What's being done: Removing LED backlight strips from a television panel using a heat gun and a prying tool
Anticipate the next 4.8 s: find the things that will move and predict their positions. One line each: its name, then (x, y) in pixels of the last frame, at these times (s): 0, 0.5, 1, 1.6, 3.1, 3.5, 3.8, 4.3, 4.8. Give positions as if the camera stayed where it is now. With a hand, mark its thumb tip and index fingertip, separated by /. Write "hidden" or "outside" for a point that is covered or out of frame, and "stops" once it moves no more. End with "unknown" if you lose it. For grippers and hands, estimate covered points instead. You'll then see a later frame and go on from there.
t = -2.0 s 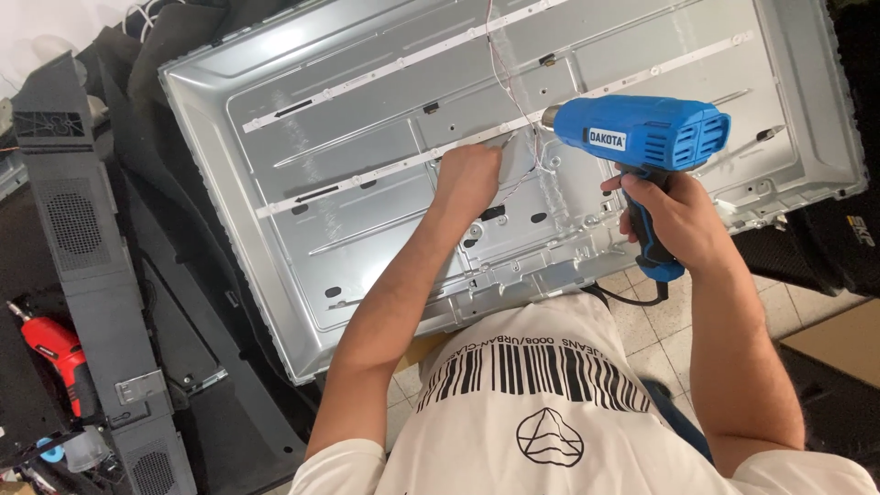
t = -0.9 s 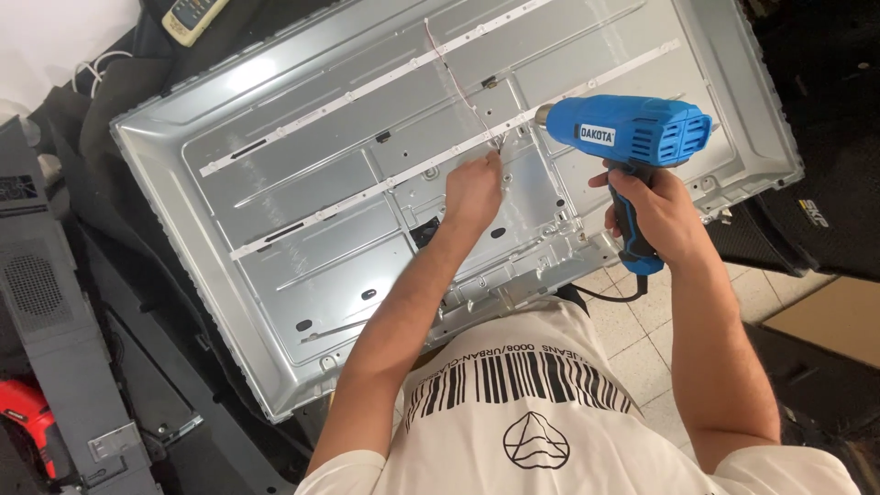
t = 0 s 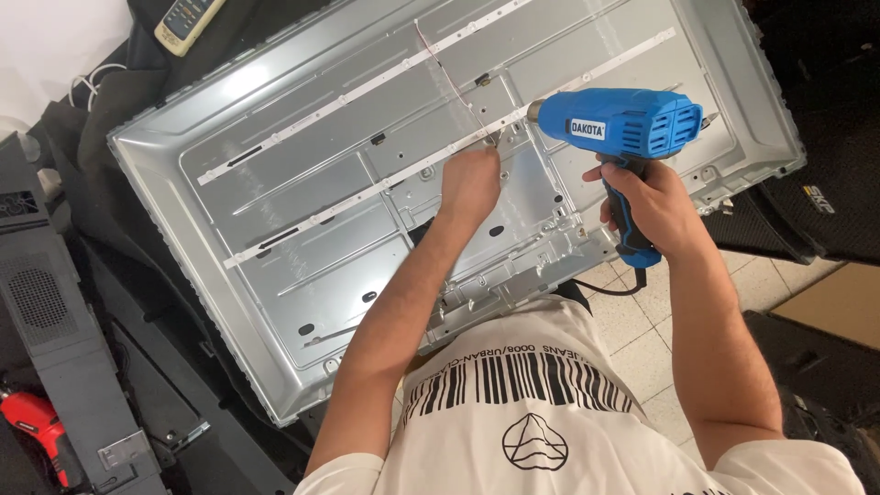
blue Dakota heat gun: (622, 132) (619, 126) (623, 126) (635, 122) (686, 136) (705, 109) (724, 101) (745, 88) (739, 90)
thin metal prying tool: (498, 142) (500, 146) (498, 139) (499, 133) (450, 178) (527, 139) (529, 131) (549, 118) (557, 113)
left hand: (485, 170)/(486, 161) (492, 176)/(494, 158) (489, 166)/(488, 179) (484, 162)/(486, 176) (437, 211)/(441, 213) (518, 172)/(519, 175) (526, 153)/(526, 151) (540, 140)/(543, 126) (546, 140)/(548, 129)
right hand: (612, 177)/(602, 170) (606, 166)/(595, 163) (614, 168)/(603, 162) (619, 162)/(609, 156) (670, 172)/(652, 162) (690, 146)/(669, 143) (710, 136)/(688, 132) (729, 124)/(706, 119) (723, 126)/(702, 123)

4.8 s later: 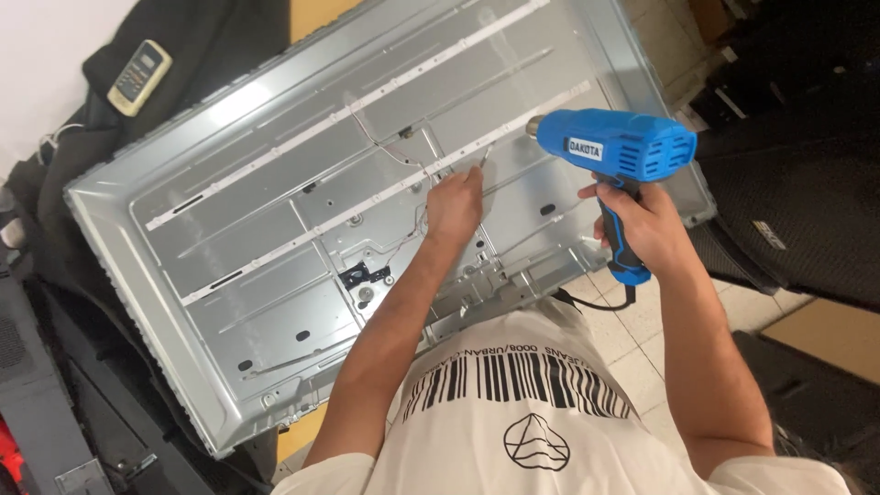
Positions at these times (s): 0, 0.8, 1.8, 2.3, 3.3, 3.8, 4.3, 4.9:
left hand: (475, 184)/(476, 173) (471, 170)/(474, 179) (479, 184)/(481, 169) (486, 182)/(484, 177) (473, 168)/(475, 182) (475, 156)/(475, 170) (474, 151)/(476, 157) (486, 175)/(484, 181)

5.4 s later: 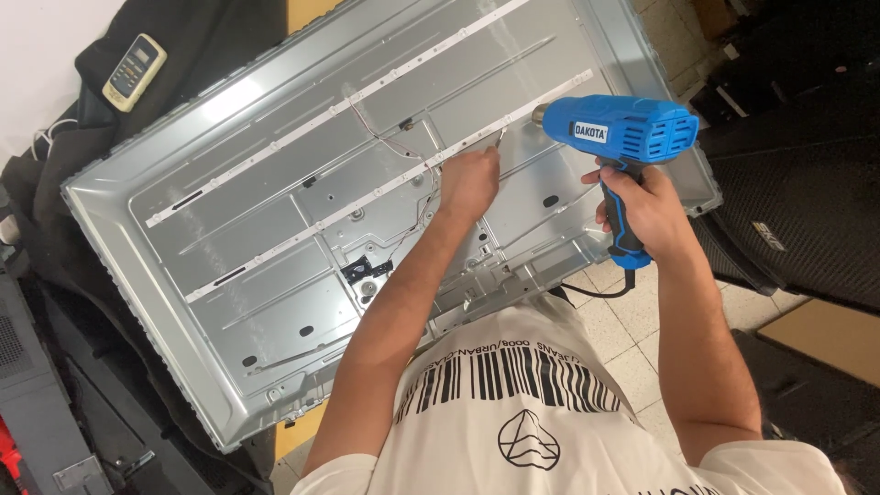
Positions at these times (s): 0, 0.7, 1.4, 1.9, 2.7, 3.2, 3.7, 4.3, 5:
blue Dakota heat gun: (620, 138) (653, 134) (712, 122) (702, 119) (697, 113) (694, 116) (695, 115) (691, 118) (687, 107)
thin metal prying tool: (499, 140) (526, 125) (549, 110) (551, 122) (550, 120) (550, 119) (553, 109) (551, 117) (557, 111)
left hand: (490, 166)/(489, 170) (512, 151)/(512, 156) (536, 138)/(538, 122) (544, 156)/(543, 149) (538, 156)/(537, 141) (533, 154)/(534, 140) (535, 138)/(533, 147) (533, 151)/(536, 144) (540, 145)/(540, 152)
right hand: (604, 172)/(594, 166) (635, 167)/(625, 162) (686, 153)/(669, 149) (677, 150)/(660, 142) (674, 145)/(657, 138) (669, 147)/(655, 141) (671, 146)/(655, 141) (668, 148)/(654, 142) (664, 137)/(651, 136)

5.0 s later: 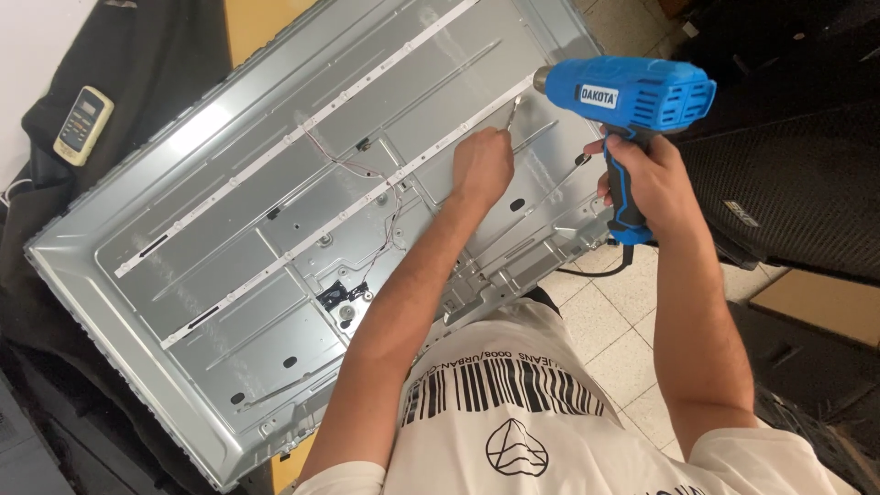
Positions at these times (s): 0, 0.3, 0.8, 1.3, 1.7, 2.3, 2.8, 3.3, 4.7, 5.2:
blue Dakota heat gun: (630, 104) (644, 86) (651, 75) (649, 79) (648, 84) (649, 88) (647, 94) (650, 94) (546, 196) (626, 201)
thin metal prying tool: (512, 115) (512, 115) (511, 112) (512, 101) (518, 100) (514, 114) (512, 102) (518, 88) hidden hidden
white LED backlight strip: (362, 203) (362, 203) (362, 203) (363, 201) (358, 204) (360, 204) (366, 194) (357, 182) (361, 178) (396, 243)
left hand: (499, 151)/(500, 158) (498, 150)/(500, 158) (497, 147)/(498, 159) (493, 124)/(497, 139) (489, 124)/(495, 138) (503, 147)/(505, 151) (497, 125)/(503, 140) (484, 128)/(496, 126) (276, 246)/(290, 233) (353, 253)/(366, 257)
right hand: (611, 137)/(600, 135) (623, 119)/(613, 116) (627, 107)/(618, 109) (626, 113)/(617, 113) (626, 116)/(616, 117) (624, 120)/(616, 120) (628, 128)/(616, 127) (632, 129)/(617, 131) (544, 239)/(530, 212) (623, 241)/(609, 209)

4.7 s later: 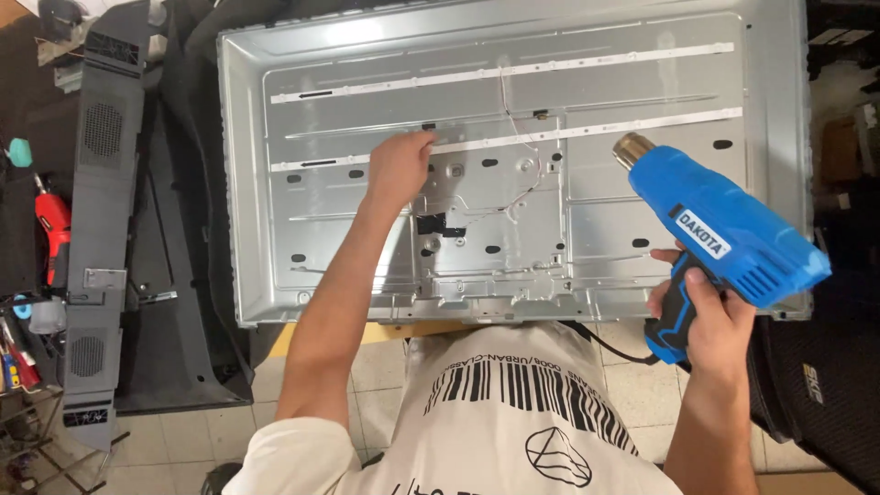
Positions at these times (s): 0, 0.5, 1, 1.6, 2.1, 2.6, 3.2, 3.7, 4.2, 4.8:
blue Dakota heat gun: (715, 234) (776, 285) (747, 278) (625, 212) (413, 62) (329, 47) stops
thin metal prying tool: hidden hidden hidden (330, 163) (324, 125) (336, 119) (339, 116) (335, 107) (346, 113) (337, 110)
white LED backlight strip: (506, 140) (497, 212) (481, 229) stops
left hand: (420, 146)/(435, 143) (481, 191)/(486, 202) (418, 229)/(432, 228) (319, 185)/(324, 172) (318, 141)/(324, 151) (332, 136)/(339, 144) (334, 142)/(342, 139) (320, 124)/(324, 138) (347, 140)/(343, 124) (328, 128)/(333, 138)
right hand: (689, 270)/(683, 242) (750, 317)/(749, 284) (728, 314)/(728, 275) (609, 264)/(593, 238) (404, 100)/(412, 113) (321, 73)/(339, 93) (315, 73)/(338, 91) (322, 67)/(341, 85) (322, 69)/(343, 89) (316, 71)/(336, 90)

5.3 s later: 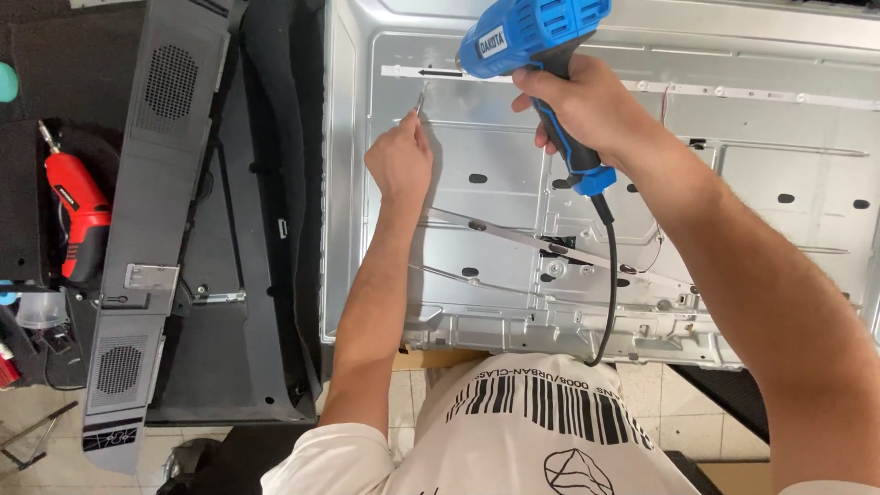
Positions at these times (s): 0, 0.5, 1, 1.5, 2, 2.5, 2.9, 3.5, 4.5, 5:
blue Dakota heat gun: (533, 49) (528, 49) (506, 49) (474, 45) stops
left hand: (413, 124)/(416, 115) (408, 125)/(408, 117) (405, 124)/(412, 121) (399, 118)/(406, 124) (399, 115)/(405, 134) (403, 113)/(409, 136) (412, 125)/(413, 119) (401, 115)/(408, 126) (409, 123)/(413, 126) (402, 124)/(408, 137)
right hand: (521, 75)/(515, 91) (513, 77)/(508, 92) (494, 76)/(490, 90) (461, 69)/(464, 82) stops

